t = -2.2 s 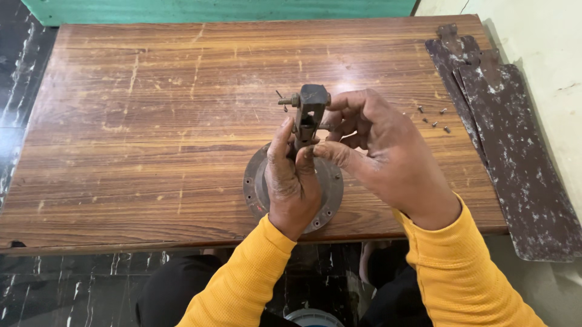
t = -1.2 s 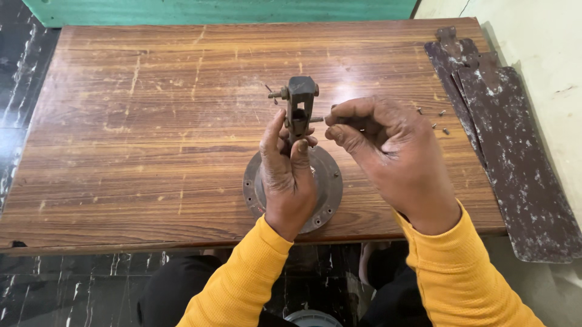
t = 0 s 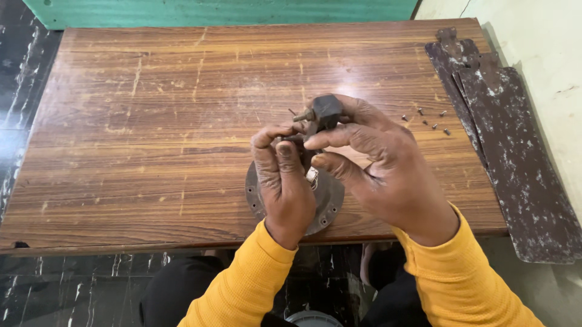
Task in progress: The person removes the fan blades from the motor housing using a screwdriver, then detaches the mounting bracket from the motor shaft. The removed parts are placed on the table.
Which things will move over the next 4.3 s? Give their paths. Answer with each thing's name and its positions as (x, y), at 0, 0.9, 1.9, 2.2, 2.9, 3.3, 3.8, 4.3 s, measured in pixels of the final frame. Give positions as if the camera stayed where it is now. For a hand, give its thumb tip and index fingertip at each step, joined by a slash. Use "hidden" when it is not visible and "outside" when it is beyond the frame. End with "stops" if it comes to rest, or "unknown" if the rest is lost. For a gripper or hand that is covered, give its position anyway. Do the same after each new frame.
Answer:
metal mounting bracket with black rubber top: (322, 116) (348, 126) hidden hidden hidden hidden hidden hidden
long steel bolt: (287, 138) (298, 141) (299, 127) (298, 124) (299, 123) (303, 126) (310, 127) (304, 127)
small hex nut: hidden hidden hidden (308, 119) (310, 119) (311, 123) (319, 125) (313, 124)
left hand: (286, 146)/(288, 130) (289, 145)/(298, 133) (292, 126)/(287, 117) (291, 127)/(284, 121) (293, 128)/(289, 124) (295, 128)/(291, 125) stops
right hand: (314, 168)/(309, 144) (340, 136)/(339, 133) (322, 122)/(319, 116) (314, 122)/(316, 118) (316, 126)/(314, 120) (315, 127)/(313, 121) (331, 102)/(322, 124) (328, 115)/(322, 144)

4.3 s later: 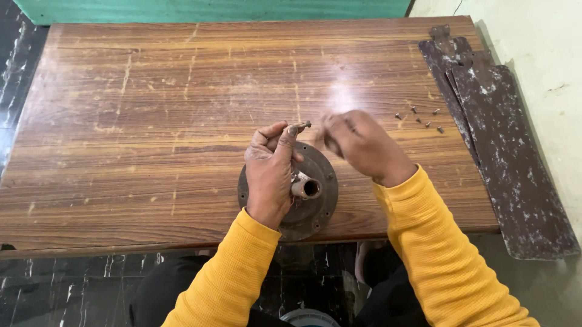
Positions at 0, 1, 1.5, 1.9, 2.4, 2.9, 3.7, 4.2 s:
round fan motor housing with metal rod: (296, 189) (293, 182) (292, 177) (287, 163) (289, 158) (295, 160) stops
metal mounting bracket with black rubber top: hidden (347, 131) (347, 131) (342, 128) (348, 90) (364, 38) (333, 54) (318, 67)
long steel bolt: (299, 126) (392, 110) (386, 113) (382, 115) hidden hidden hidden hidden
small hex nut: (308, 124) (386, 108) (382, 109) (380, 109) hidden hidden hidden hidden
left hand: (292, 129)/(287, 125) (298, 178)/(320, 175) (282, 144)/(296, 158) (265, 119)/(285, 130) (274, 99)/(276, 78) (304, 110)/(299, 83) (311, 116)/(302, 80) (307, 120)/(297, 89)
right hand: (323, 114)/(317, 144) (391, 113)/(392, 110) (370, 118)/(377, 120) (348, 133)/(352, 129) (351, 98)/(354, 92) (357, 61)/(368, 48) (322, 83)/(343, 71) (313, 97)/(327, 76)

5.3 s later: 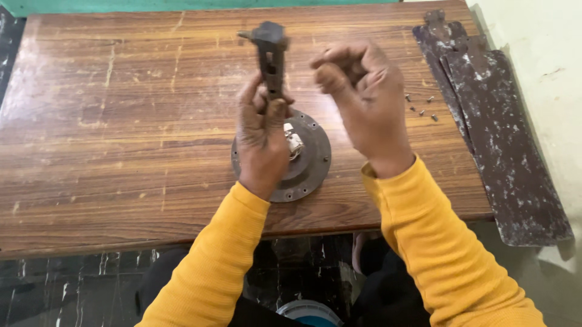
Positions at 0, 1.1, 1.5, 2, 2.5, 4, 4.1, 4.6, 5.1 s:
metal mounting bracket with black rubber top: (270, 51) (243, 42) (245, 42) (292, 57) (305, 78) (277, 135) (268, 133) (271, 131) (265, 126)
long steel bolt: hidden (378, 101) (365, 82) (326, 80) (316, 100) (311, 97) (314, 93) (317, 92) (314, 97)
small hex nut: hidden (374, 97) (360, 80) (311, 89) (307, 114) (298, 107) (301, 102) (300, 105) (296, 100)
left hand: (284, 106)/(267, 76) (268, 100)/(249, 70) (269, 99)/(251, 67) (297, 103)/(282, 75) (316, 118)/(303, 80) (309, 115)/(297, 97) (305, 113)/(295, 96) (306, 113)/(302, 97) (300, 111)/(299, 92)
right hand: (322, 78)/(330, 69) (376, 106)/(379, 103) (366, 83)/(372, 82) (347, 67)/(356, 55) (330, 87)/(333, 78) (328, 82)/(334, 76) (331, 80)/(334, 74) (337, 75)/(329, 93) (329, 89)/(320, 83)

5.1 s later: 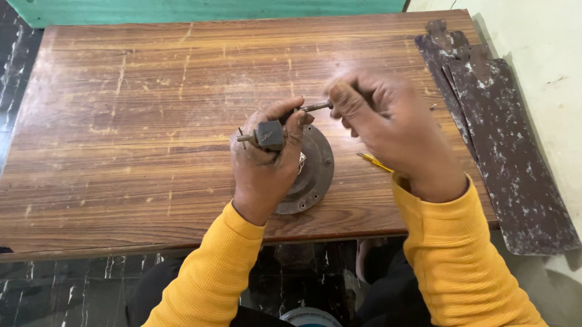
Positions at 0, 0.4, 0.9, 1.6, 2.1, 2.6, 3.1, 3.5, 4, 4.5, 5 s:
round fan motor housing with metal rod: (294, 167) (294, 167) (293, 166) (283, 163) (277, 162) (277, 164) (279, 164) (287, 165) (283, 163) stops
metal mounting bracket with black rubber top: (269, 134) (267, 133) (261, 129) (232, 113) (215, 107) (218, 110) (230, 113) (256, 122) (224, 107) (231, 80) (239, 69)
long steel bolt: (316, 106) (312, 107) (308, 104) (283, 91) (267, 83) (269, 86) (276, 79) (301, 86) (326, 101) (293, 91) (286, 91)
left hand: (303, 120)/(301, 102) (301, 117)/(297, 100) (296, 115)/(293, 97) (271, 102)/(265, 87) (253, 93)/(250, 79) (257, 96)/(252, 81) (270, 103)/(263, 82) (294, 110)/(288, 93) (258, 118)/(235, 96) (254, 108)/(248, 94) (256, 109)/(247, 85)
right hand: (330, 99)/(321, 94) (320, 102)/(316, 106) (318, 111)/(316, 99) (319, 115)/(317, 111) (295, 156)/(295, 149) (295, 151)/(297, 145) (301, 107)/(293, 114) (306, 95)/(292, 93) (331, 84)/(325, 96) (307, 89)/(287, 100) (297, 98)/(286, 102)

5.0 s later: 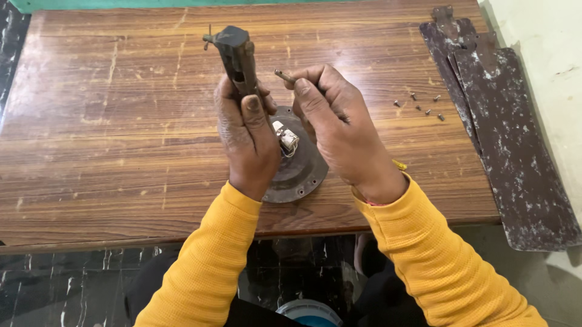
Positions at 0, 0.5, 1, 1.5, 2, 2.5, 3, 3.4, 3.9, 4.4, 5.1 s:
metal mounting bracket with black rubber top: (236, 53) (249, 57) (288, 65) (308, 73) (328, 80) (331, 79) (323, 85) (318, 76) (288, 62) (301, 63) (279, 70)
long steel bolt: (286, 77) (277, 87) (309, 86) (326, 82) hidden hidden hidden hidden (301, 87) (291, 94) (276, 102)
left hand: (255, 96)/(245, 71) (263, 100)/(260, 87) (291, 109)/(283, 84) (306, 112)/(292, 89) (323, 119)/(307, 97) (330, 121)/(312, 103) (328, 123)/(303, 106) (317, 115)/(297, 101) (293, 102)/(283, 74) (296, 106)/(291, 78) (289, 111)/(279, 91)
right hand: (299, 85)/(287, 89) (288, 98)/(286, 91) (309, 94)/(314, 63) (330, 86)/(349, 28) (329, 75)/(348, 14) (329, 75)/(324, 84) (321, 76)/(327, 88) (324, 71)/(319, 86) (310, 92)/(322, 93) (299, 103)/(325, 98) (316, 87)/(324, 91)

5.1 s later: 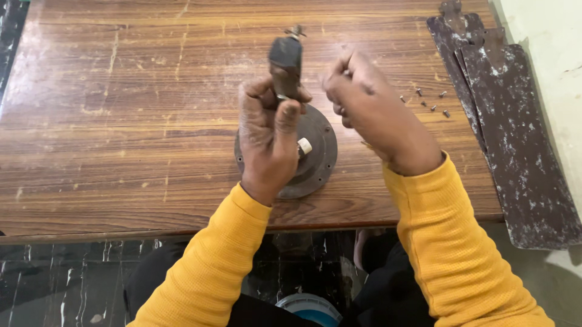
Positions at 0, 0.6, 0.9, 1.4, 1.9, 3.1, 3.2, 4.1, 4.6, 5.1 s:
metal mounting bracket with black rubber top: (286, 63) (232, 35) (251, 50) (264, 55) (273, 53) (273, 48) (272, 48) (287, 51) (261, 44) (266, 44)
long steel bolt: (283, 96) (259, 59) (278, 77) (284, 88) (291, 85) (290, 80) (289, 79) (301, 80) (282, 71) (283, 72)
small hex nut: hidden hidden (312, 71) (292, 94) (299, 88) (298, 81) (297, 80) (312, 82) (294, 72) (293, 72)
left hand: (296, 105)/(285, 85) (235, 79)/(239, 57) (251, 86)/(250, 71) (277, 96)/(263, 74) (285, 96)/(267, 74) (288, 94)/(265, 75) (288, 95)/(265, 75) (299, 97)/(276, 79) (282, 89)/(261, 72) (284, 91)/(263, 74)
right hand: (323, 81)/(332, 86) (319, 88)/(322, 83) (318, 73)/(323, 57) (303, 101)/(297, 86) (308, 94)/(300, 82) (302, 90)/(301, 69) (302, 88)/(302, 71) (364, 53)/(340, 77) (341, 79)/(324, 102) (332, 76)/(319, 105)

